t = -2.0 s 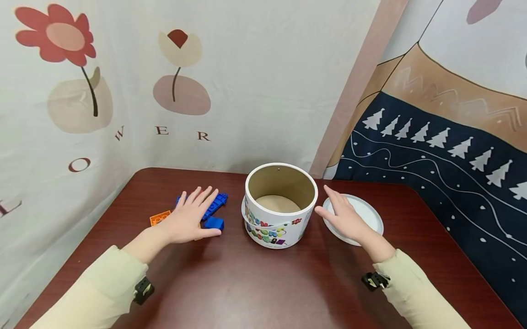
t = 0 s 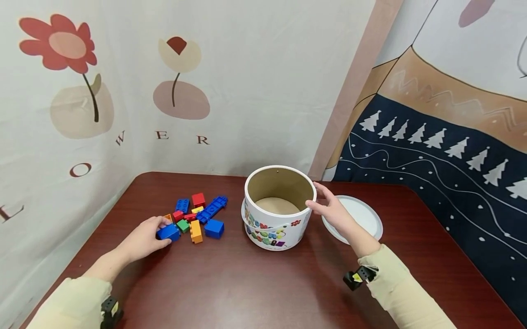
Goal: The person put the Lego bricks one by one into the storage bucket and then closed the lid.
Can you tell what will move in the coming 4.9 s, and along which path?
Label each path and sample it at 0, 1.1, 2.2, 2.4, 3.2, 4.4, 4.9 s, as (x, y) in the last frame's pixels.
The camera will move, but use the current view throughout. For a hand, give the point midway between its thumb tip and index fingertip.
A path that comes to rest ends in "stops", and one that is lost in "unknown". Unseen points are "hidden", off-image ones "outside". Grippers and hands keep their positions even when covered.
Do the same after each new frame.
blue rectangular Lego brick: (170, 233) (188, 211) (238, 180) (252, 179) hidden hidden hidden
left hand: (162, 236) (181, 211) (232, 180) (246, 179) (257, 182) (157, 219) (155, 226)

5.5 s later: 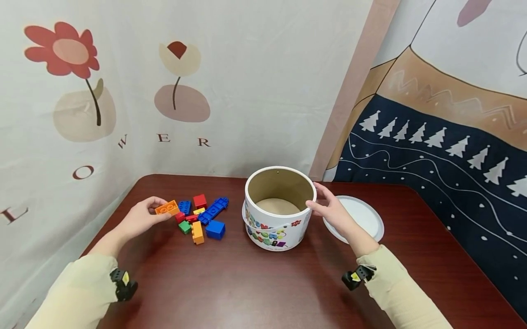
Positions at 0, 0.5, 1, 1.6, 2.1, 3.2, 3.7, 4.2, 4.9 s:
orange rectangular Lego brick: (167, 209) (190, 193) (216, 179) (258, 175) (272, 211) hidden hidden hidden hidden
chunky blue Lego brick: (216, 230) (216, 230) (216, 230) (216, 230) (216, 230) (216, 230) (216, 229) (217, 221) (218, 207)
left hand: (162, 210) (184, 195) (210, 181) (253, 176) (265, 181) (214, 219) (214, 231) (216, 220) (216, 206)

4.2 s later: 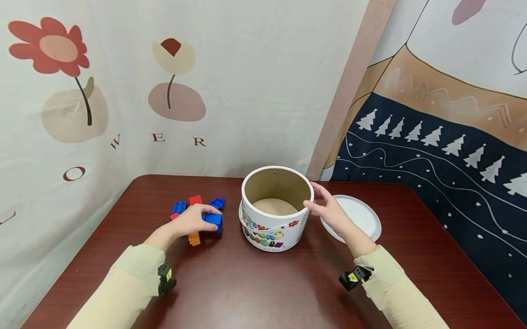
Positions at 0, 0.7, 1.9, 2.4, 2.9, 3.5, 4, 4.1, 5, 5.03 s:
chunky blue Lego brick: (213, 222) (214, 207) (236, 178) (258, 180) (271, 212) hidden hidden hidden hidden hidden
left hand: (212, 221) (212, 207) (235, 177) (257, 179) (266, 184) (206, 178) (176, 200) (173, 204) (166, 220) (166, 220)

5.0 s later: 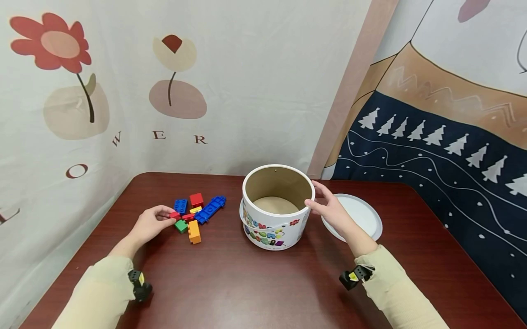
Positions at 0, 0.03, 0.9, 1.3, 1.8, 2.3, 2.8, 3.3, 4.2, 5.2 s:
small red Lego brick: (175, 216) (174, 216) (176, 197) (191, 187) (215, 177) (243, 170) (264, 179) (283, 212) stops
left hand: (167, 218) (167, 217) (168, 196) (183, 186) (208, 177) (237, 170) (257, 178) (225, 170) (172, 194) (165, 206)

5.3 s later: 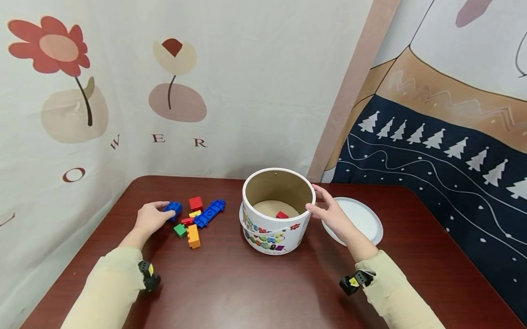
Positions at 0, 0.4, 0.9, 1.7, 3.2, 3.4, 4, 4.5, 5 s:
blue six-stud Lego brick: (174, 210) (173, 205) (178, 196) (211, 178) hidden (285, 216) stops
left hand: (163, 208) (163, 201) (167, 190) (200, 173) (254, 181) (241, 179) (189, 197) (172, 221) (174, 231)

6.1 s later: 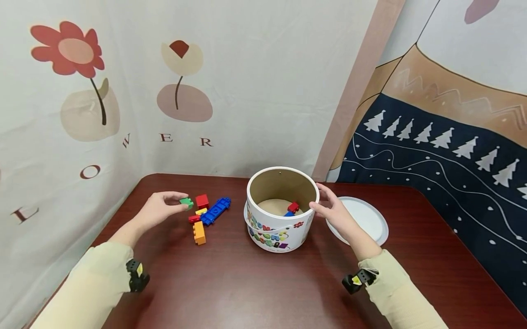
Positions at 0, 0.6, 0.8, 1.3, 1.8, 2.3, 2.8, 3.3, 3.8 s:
small green Lego brick: (187, 203) (203, 178) (213, 174) (241, 171) (269, 178) hidden hidden hidden hidden
left hand: (180, 201) (197, 176) (206, 172) (235, 170) (262, 176) (254, 175) (212, 187) (194, 214) (195, 228)

